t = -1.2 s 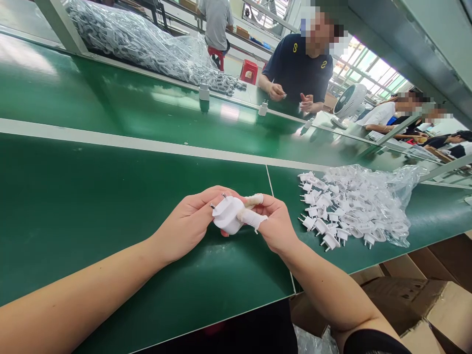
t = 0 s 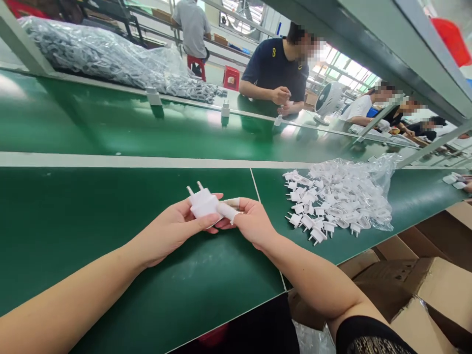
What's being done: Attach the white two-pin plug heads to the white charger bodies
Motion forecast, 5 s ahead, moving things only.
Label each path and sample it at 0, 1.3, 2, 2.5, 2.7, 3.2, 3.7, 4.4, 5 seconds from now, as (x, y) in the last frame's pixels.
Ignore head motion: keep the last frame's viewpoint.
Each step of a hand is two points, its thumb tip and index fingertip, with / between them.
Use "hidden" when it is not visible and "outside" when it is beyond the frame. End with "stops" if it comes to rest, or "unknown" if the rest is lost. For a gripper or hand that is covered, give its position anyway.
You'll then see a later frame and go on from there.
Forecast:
left hand: (219, 208)/(222, 198) (213, 187)/(200, 175) (233, 229)/(237, 225) (236, 227)/(230, 227) (235, 225)/(230, 227) (235, 228)/(227, 229) (235, 227)/(228, 228) (235, 227)/(227, 229) (231, 230)/(230, 230)
right hand: (212, 210)/(215, 207) (227, 214)/(222, 195) (237, 216)/(226, 194) (233, 218)/(224, 194) (233, 218)/(224, 195) (232, 220)/(223, 199) (230, 220)/(222, 200) (233, 221)/(222, 204) (231, 221)/(221, 207)

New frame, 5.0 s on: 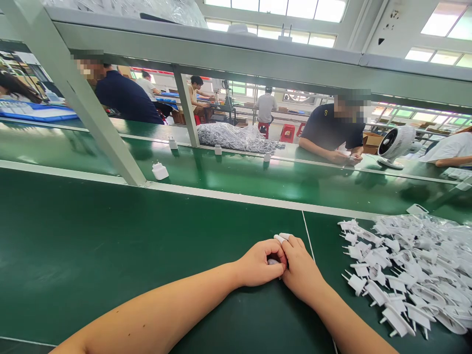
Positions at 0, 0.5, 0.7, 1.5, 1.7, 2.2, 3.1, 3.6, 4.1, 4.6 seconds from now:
white two-pin plug head: hidden hidden hidden hidden hidden hidden hidden (265, 238) (272, 236) (275, 232)
white two-pin plug head: hidden hidden hidden hidden hidden hidden hidden (277, 246) (288, 241) (292, 237)
left hand: (282, 269)/(281, 268) (280, 268)/(283, 271) (281, 269)/(284, 272) (278, 279)/(284, 273) (278, 284)/(284, 273) (283, 273)/(289, 239) (284, 262)/(288, 255) (273, 245)/(269, 228) unknown
right hand: (280, 260)/(273, 243) (284, 263)/(273, 244) (285, 263)/(273, 245) (282, 263)/(272, 240) (280, 262)/(273, 237) (299, 232)/(309, 214) (323, 237)/(315, 226) (270, 256)/(273, 243) (274, 244)/(276, 235) (285, 241)/(289, 230)

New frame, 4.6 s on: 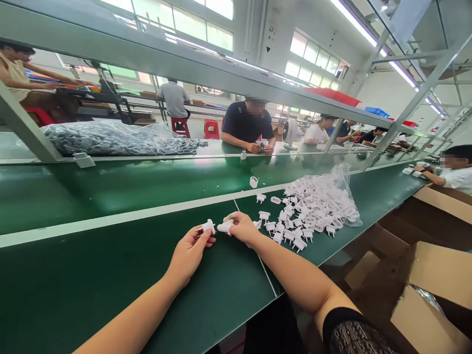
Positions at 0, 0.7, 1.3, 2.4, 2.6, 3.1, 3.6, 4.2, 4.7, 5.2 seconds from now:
white charger body: (254, 182) (254, 182) (254, 182) (210, 215) (212, 243) (213, 249) (210, 255) (211, 255) (211, 252) (207, 245)
white two-pin plug head: (209, 227) (208, 228) (221, 222) (224, 217) (220, 219) (214, 230) (209, 247) stops
white two-pin plug head: (228, 225) (226, 223) (220, 230) hidden hidden hidden hidden hidden hidden hidden
left hand: (215, 226)/(213, 227) (218, 227)/(210, 226) (221, 241)/(220, 241) (214, 220)/(205, 215) (216, 248)/(213, 240) (220, 255)/(219, 247) (216, 254)/(219, 251) (215, 253)/(219, 253) (216, 253)/(219, 253) (202, 247)/(213, 236)
right hand: (223, 231)/(224, 220) (216, 231)/(221, 214) (213, 231)/(217, 214) (222, 222)/(221, 209) (216, 223)/(219, 215) (214, 234)/(215, 221) (210, 245)/(207, 244) (211, 244)/(206, 245) (214, 244)/(211, 244) (212, 243)/(205, 236)

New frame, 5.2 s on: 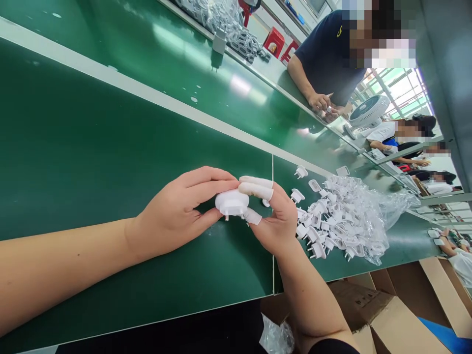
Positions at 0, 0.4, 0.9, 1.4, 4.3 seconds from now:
white two-pin plug head: (233, 206) (238, 201) (233, 195) (234, 193) hidden
left hand: (225, 200)/(242, 191) (229, 206)/(241, 192) (228, 207)/(237, 195) (228, 207)/(238, 196) (289, 147)/(281, 135)
right hand: (239, 203)/(236, 189) (234, 207)/(241, 187) (229, 209)/(239, 189) (231, 208)/(241, 190) (215, 239)/(220, 227)

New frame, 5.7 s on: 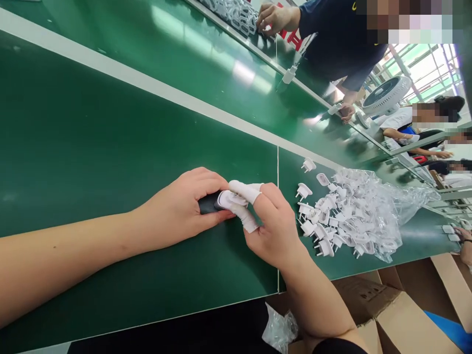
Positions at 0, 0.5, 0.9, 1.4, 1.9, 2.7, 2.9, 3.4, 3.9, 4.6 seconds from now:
white charger body: (222, 201) (229, 201) (234, 200) (244, 195) (243, 196) (233, 192) (236, 191) (234, 199) (232, 199) (229, 200)
white two-pin plug head: (232, 200) (237, 199) (242, 198) (251, 191) (249, 193) (241, 190) (242, 190) (236, 198) (231, 178) (230, 177)
left hand: (233, 211)/(235, 199) (233, 210)/(233, 203) (236, 210)/(231, 205) (236, 212)/(229, 206) (236, 212)/(231, 206) (234, 208)/(231, 201) (226, 199)/(234, 192) (225, 206)/(236, 189) (237, 211)/(236, 188) (239, 204)/(241, 191)
right hand: (241, 204)/(229, 196) (234, 200)/(225, 191) (244, 198)/(231, 199) (247, 198)/(233, 194) (244, 200)/(232, 201) (233, 200)/(238, 173) (230, 206)/(234, 183) (236, 209)/(238, 192) (233, 211)/(244, 183) (226, 220)/(236, 186)

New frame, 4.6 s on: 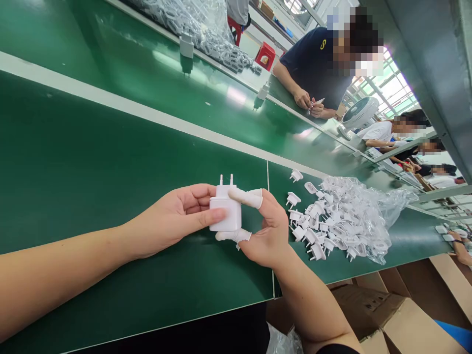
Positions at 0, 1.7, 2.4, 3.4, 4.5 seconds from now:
white charger body: (225, 213) (150, 88) stops
white two-pin plug head: (226, 191) (147, 76) stops
white two-pin plug head: hidden (243, 185) (229, 199) (222, 202) (220, 203)
left hand: (230, 209)/(234, 199) (205, 153)/(180, 134) (229, 205)/(222, 194) (228, 201)/(209, 202) (228, 210)/(211, 207)
right hand: (221, 225)/(227, 194) (245, 194)/(236, 177) (231, 198)/(227, 191) (226, 204)/(222, 187) (223, 221)/(218, 196)

